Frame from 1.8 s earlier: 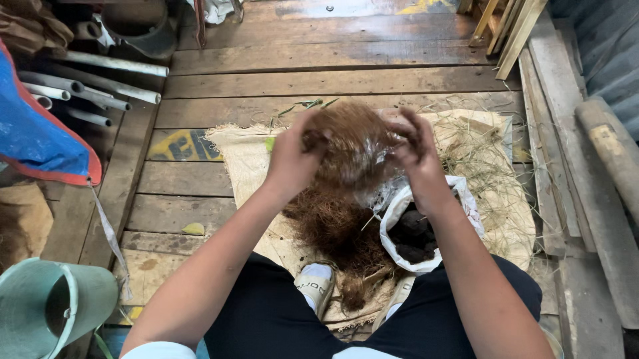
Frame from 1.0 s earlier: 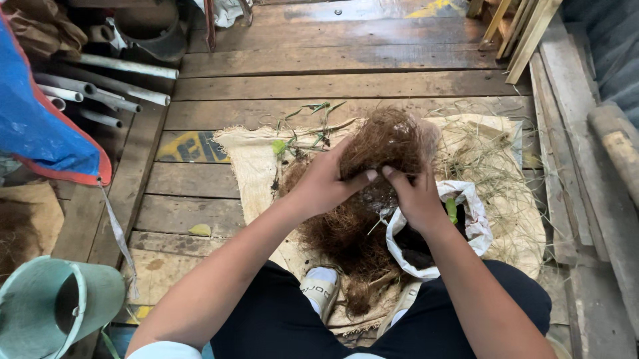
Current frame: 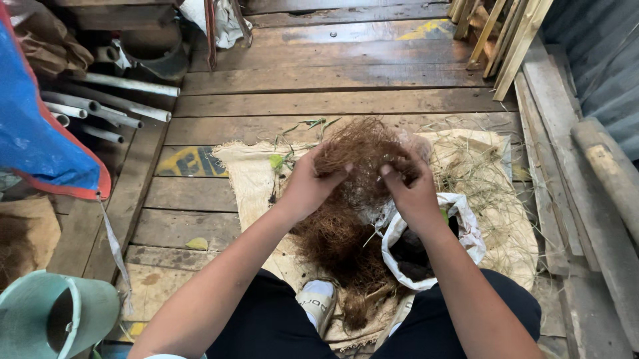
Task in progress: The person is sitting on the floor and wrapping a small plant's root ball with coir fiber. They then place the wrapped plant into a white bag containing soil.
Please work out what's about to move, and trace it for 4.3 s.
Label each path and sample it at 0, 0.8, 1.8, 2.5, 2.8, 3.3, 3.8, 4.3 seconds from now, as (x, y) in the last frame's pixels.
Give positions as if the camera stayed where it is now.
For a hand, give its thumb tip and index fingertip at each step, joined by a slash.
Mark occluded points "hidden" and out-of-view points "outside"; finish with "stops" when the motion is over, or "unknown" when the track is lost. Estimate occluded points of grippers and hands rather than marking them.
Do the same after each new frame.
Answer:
brown coir fiber wad: (362, 160) (361, 182) (366, 160) (362, 181) (379, 173) (368, 161) (361, 150) (367, 163)
left hand: (352, 170)/(349, 152) (359, 198)/(345, 121) (355, 170)/(348, 142) (343, 187)/(358, 168) (360, 195)/(340, 128) (356, 171)/(346, 147) (338, 157)/(333, 131) (367, 186)/(333, 113)
right hand: (383, 170)/(395, 150) (375, 179)/(374, 167) (374, 173)/(387, 148) (389, 185)/(405, 138) (396, 163)/(395, 148) (387, 163)/(393, 146) (365, 170)/(385, 152) (378, 171)/(384, 156)

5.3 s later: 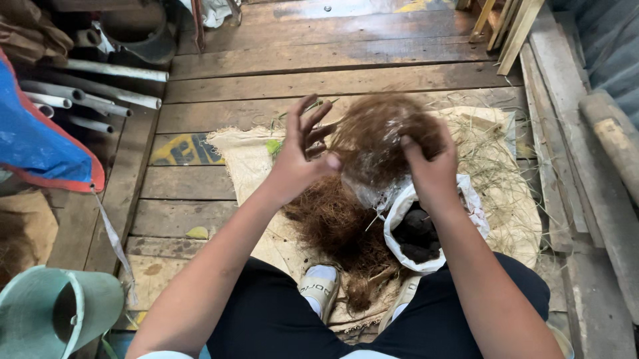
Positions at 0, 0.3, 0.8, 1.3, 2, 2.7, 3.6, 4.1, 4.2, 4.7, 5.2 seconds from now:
brown coir fiber wad: (384, 135) (353, 151) (358, 147) (405, 149) (396, 180) (361, 187) (373, 177) (356, 178) (352, 178) (356, 174) (369, 172)
green seedling with dark soil root ball: (418, 222) (418, 222) (418, 222) (418, 222) (418, 222) (418, 222) (418, 222) (407, 151) (399, 139) (394, 138) (447, 175)
left hand: (343, 158)/(315, 91) (334, 149)/(336, 115) (354, 158)/(339, 115) (307, 142)/(332, 101) (353, 170)/(410, 156) (322, 174)/(366, 160) (333, 184)/(363, 163) (325, 187)/(355, 167) (324, 187)/(352, 167) (324, 185)/(349, 161) (324, 189)/(362, 162)
right hand: (402, 139)/(411, 122) (375, 161)/(404, 110) (373, 156)/(378, 140) (413, 143)/(417, 129) (430, 190)/(417, 193) (383, 197)/(374, 188) (442, 256)/(454, 236) (423, 248)/(442, 222) (421, 245)/(441, 220) (445, 216)/(465, 201) (477, 200)/(498, 187)

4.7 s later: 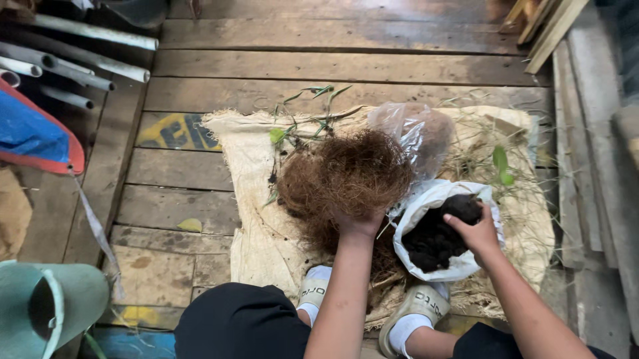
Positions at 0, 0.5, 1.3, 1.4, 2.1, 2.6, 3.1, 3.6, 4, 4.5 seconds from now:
brown coir fiber wad: (359, 172) (375, 172) (401, 211) (407, 217) (399, 213) (379, 203) (369, 195) (474, 213) (456, 221) (394, 182)
green seedling with dark soil root ball: (462, 210) (518, 243) outside outside (487, 351) (411, 258) (383, 226) (593, 330) outside (486, 291)
left hand: (323, 180)/(354, 156) (324, 187)/(369, 160) (357, 196)/(409, 178) (370, 201)/(420, 189) (374, 194)/(417, 189) (347, 184)/(392, 170) (327, 176)/(369, 154) (430, 260)/(439, 187) (471, 273)/(465, 208) (405, 218)/(394, 218)
right hand: (447, 217)/(469, 203) (485, 208)/(509, 195) (448, 261)/(489, 201) (427, 246)/(468, 195) (402, 248)/(427, 194) (433, 225)/(471, 168) (372, 250)/(426, 172) (559, 216)/(519, 175) (527, 234)/(512, 182) (572, 280)/(531, 181)

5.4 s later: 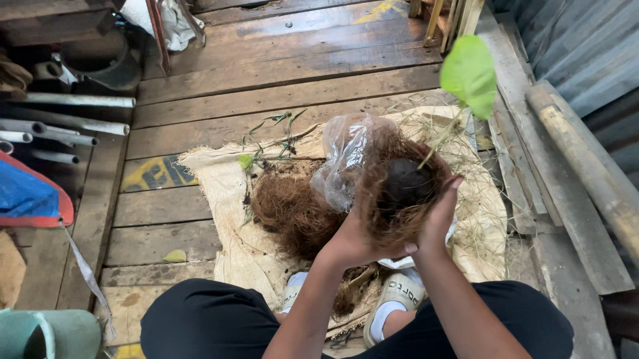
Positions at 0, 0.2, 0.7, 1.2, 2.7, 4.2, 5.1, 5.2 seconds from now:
brown coir fiber wad: (401, 194) (422, 198) (403, 204) (354, 197) (374, 210) (359, 205) stops
green seedling with dark soil root ball: (408, 183) (427, 183) (410, 194) (355, 192) (374, 204) (364, 210) (361, 199) (360, 199)
left hand: (417, 256)/(396, 176) (429, 264)/(390, 167) (437, 275)/(366, 185) (311, 215)/(356, 184) (321, 228)/(347, 194) (323, 207)/(353, 181) (322, 200)/(342, 186) (322, 202)/(344, 186)
right hand: (460, 180)/(422, 154) (485, 169)/(437, 155) (480, 193)/(433, 162) (428, 241)/(402, 171) (440, 204)/(410, 174) (370, 234)/(361, 192) (376, 199)/(393, 188) (375, 197)/(388, 188)

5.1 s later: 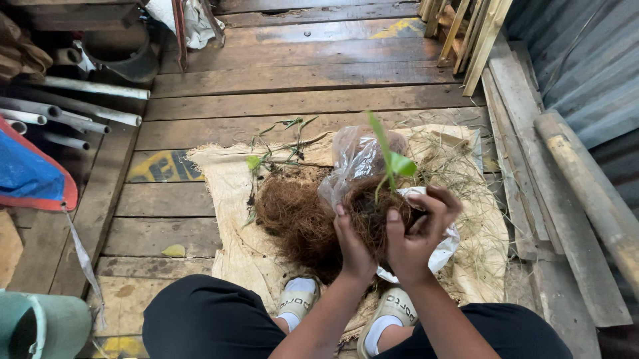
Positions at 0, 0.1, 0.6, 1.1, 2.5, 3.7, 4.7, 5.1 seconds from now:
brown coir fiber wad: (377, 214) (376, 215) (348, 207) (366, 226) (372, 241) (384, 247) (382, 221) (355, 204)
green seedling with dark soil root ball: (378, 209) (377, 210) (349, 201) (363, 219) (373, 235) (386, 243) (380, 216) (354, 201)
left hand: (338, 208)/(358, 196) (339, 209)/(360, 196) (313, 196)/(343, 191) (328, 209)/(357, 190) (353, 222)/(387, 201) (365, 236)/(391, 214) (345, 199)/(383, 195) (321, 193)/(350, 182)
right hand: (396, 211)/(413, 202) (395, 209)/(408, 201) (343, 241)/(362, 199) (365, 251)/(373, 212) (398, 239)/(387, 217) (424, 236)/(416, 206) (434, 182)/(432, 166) (394, 201)/(383, 185)

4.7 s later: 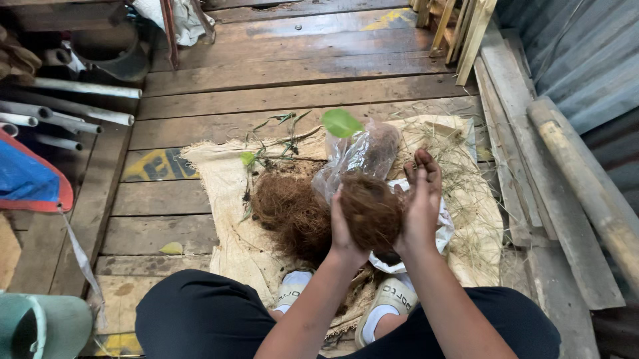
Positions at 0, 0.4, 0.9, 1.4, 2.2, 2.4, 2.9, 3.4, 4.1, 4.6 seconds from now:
brown coir fiber wad: (371, 211) (343, 196) (353, 195) (357, 199) (362, 190) (377, 193) (358, 200) (359, 208) (367, 212) (352, 205)
green seedling with dark soil root ball: (369, 206) (342, 193) (352, 192) (357, 195) (362, 187) (376, 190) (357, 195) (358, 203) (366, 207) (350, 201)
left hand: (335, 191)/(372, 185) (310, 185)/(339, 174) (335, 210)/(344, 171) (346, 197)/(345, 179) (341, 186)/(356, 178) (357, 185)/(365, 178) (345, 188)/(350, 174) (336, 189)/(347, 184) (345, 195)/(364, 180) (319, 188)/(349, 175)
right hand: (422, 170)/(419, 155) (381, 191)/(371, 175) (377, 191)/(367, 176) (371, 198)/(366, 189) (366, 190)/(371, 177) (388, 186)/(399, 172) (379, 193)/(374, 181) (379, 188)/(381, 183) (379, 189)/(397, 164) (414, 177)/(395, 162)

